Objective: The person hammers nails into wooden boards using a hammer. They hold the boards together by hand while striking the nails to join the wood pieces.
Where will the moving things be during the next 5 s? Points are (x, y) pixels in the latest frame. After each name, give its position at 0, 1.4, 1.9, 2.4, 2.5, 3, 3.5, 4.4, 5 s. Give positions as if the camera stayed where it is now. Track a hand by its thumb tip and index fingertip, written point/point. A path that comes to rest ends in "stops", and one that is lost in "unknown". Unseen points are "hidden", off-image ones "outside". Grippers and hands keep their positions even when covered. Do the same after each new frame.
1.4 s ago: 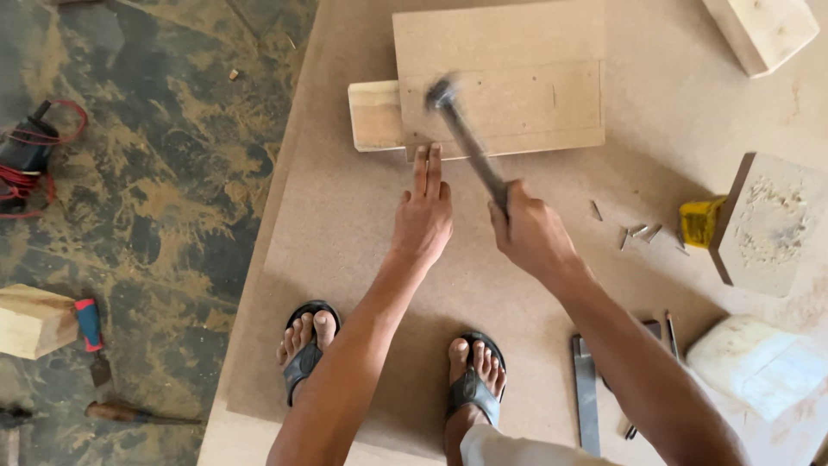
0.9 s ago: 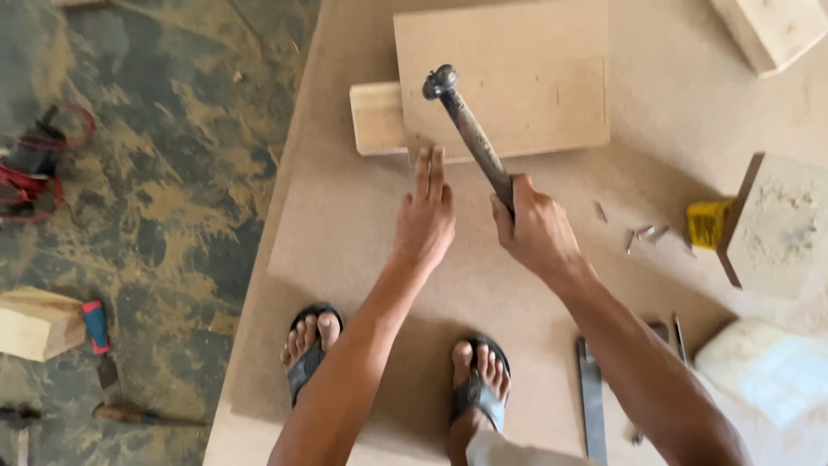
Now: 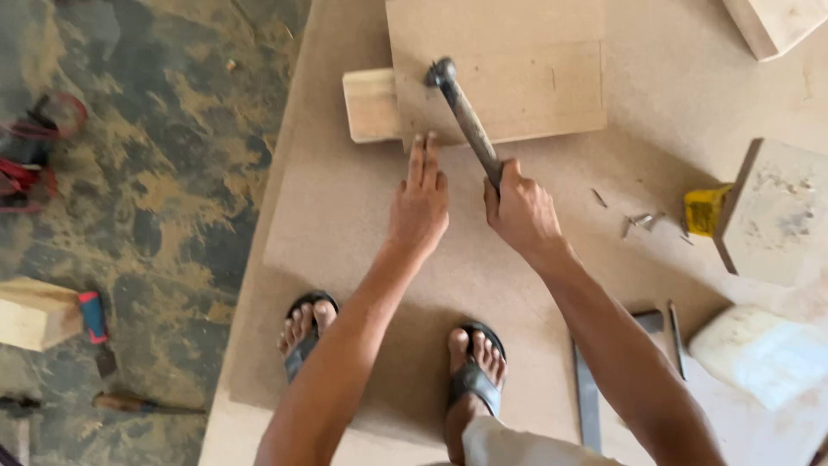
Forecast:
ball-peen hammer: (472, 129) (726, 233) (713, 218) (668, 210) (660, 208) (633, 198) (627, 197) (708, 161) (605, 166)
small steel nail: hidden hidden (666, 222) (656, 125) (651, 110) (642, 94) (636, 94) (637, 96) (628, 98)
left hand: (436, 193)/(429, 184) (616, 229)/(629, 218) (603, 256)/(614, 249) (566, 123)/(571, 116) (560, 110)/(562, 106) (559, 104)/(556, 102) (555, 105)/(553, 101) (557, 111)/(557, 108) (554, 111)/(553, 109)
right hand: (487, 182)/(503, 181) (691, 276)/(699, 281) (674, 267)/(681, 274) (640, 252)/(636, 259) (632, 246)/(630, 253) (615, 239)/(614, 245) (613, 242)/(618, 244) (677, 225)/(702, 216) (611, 224)/(632, 221)

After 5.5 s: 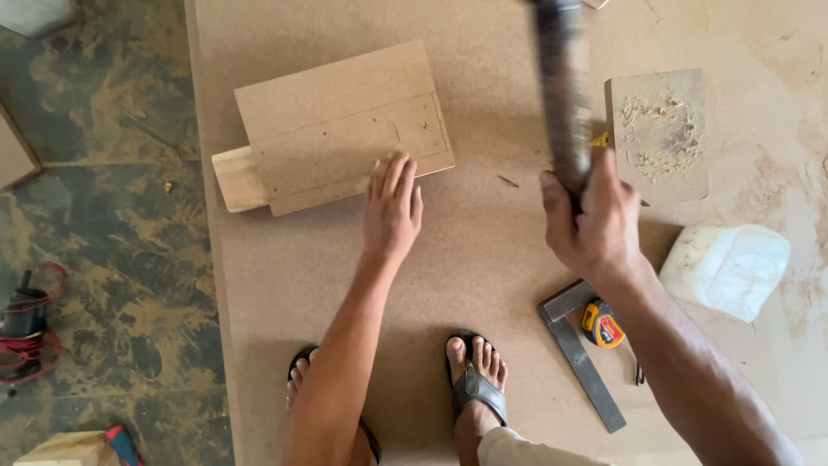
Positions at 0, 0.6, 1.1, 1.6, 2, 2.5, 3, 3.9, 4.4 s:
ball-peen hammer: (567, 97) (513, 118) (463, 149) (467, 141) (472, 144) (469, 119) (560, 129) (609, 169) (545, 155)
left hand: (415, 184)/(409, 163) (420, 196)/(411, 190) (415, 198)/(407, 185) (420, 207)/(409, 191) stops
right hand: (543, 181)/(567, 175) (503, 181)/(525, 168) (489, 182)/(510, 175) (488, 192)/(509, 184) (491, 194)/(509, 183) (494, 202)/(510, 180) (516, 213)/(523, 214) (525, 213)/(536, 224) (506, 207)/(523, 198)

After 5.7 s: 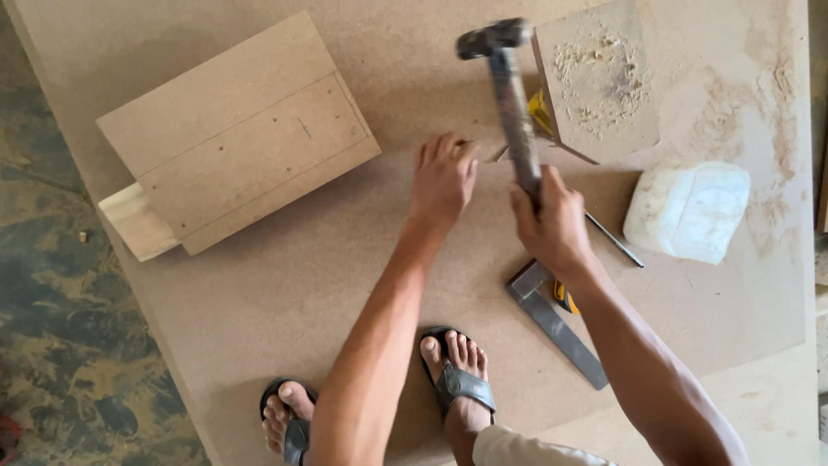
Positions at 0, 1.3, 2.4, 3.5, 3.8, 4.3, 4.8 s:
ball-peen hammer: (515, 123) (501, 119) (382, 170) (290, 122) (297, 146) (304, 150) (265, 134)
small steel nail: hidden (301, 209) (48, 185) outside outside (19, 226) outside
left hand: (473, 161)/(476, 145) (375, 172)/(373, 157) (246, 135)/(239, 129) (243, 136)/(240, 133) (243, 137)/(240, 135) (242, 139)/(237, 139) (266, 186)/(227, 156)
right hand: (516, 188)/(530, 187) (480, 188)/(480, 193) (399, 226)/(412, 223) (353, 193)/(369, 175) (354, 195)/(370, 180) (353, 193)/(364, 177) (326, 174)/(338, 158)

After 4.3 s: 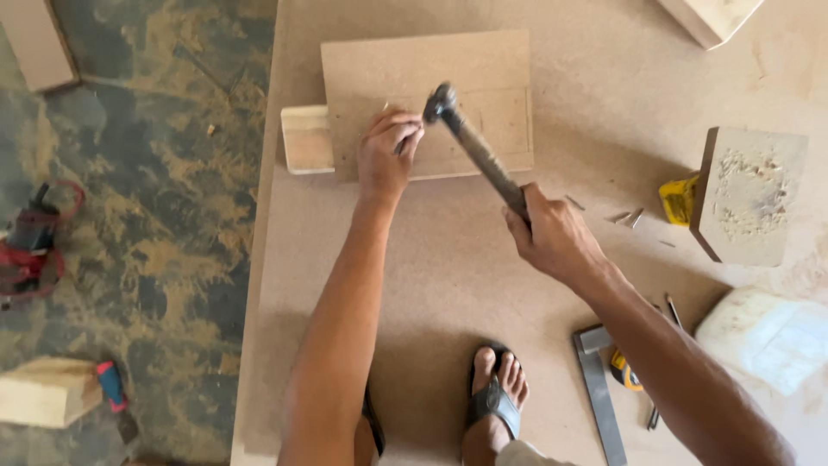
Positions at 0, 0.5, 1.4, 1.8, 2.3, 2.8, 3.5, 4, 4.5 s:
ball-peen hammer: (481, 155) (465, 129) (475, 126) (632, 156) (581, 132) (483, 125) (520, 74) (468, 122) (465, 120)
small steel nail: (423, 123) (383, 118) stops
left hand: (420, 125)/(417, 123) (414, 171)/(400, 133) (410, 175)/(404, 138) (407, 167)/(401, 130) (406, 164)/(402, 128) (404, 169)/(401, 131) (405, 169)/(401, 130) (405, 170)/(403, 131) (405, 175)/(406, 133)
right hand: (506, 207)/(521, 198) (496, 182)/(514, 174) (503, 192)/(522, 180) (548, 186)/(539, 183) (514, 193)/(531, 180) (499, 188)/(511, 192) (519, 178)/(536, 166) (498, 176)/(521, 171) (492, 178)/(509, 166)

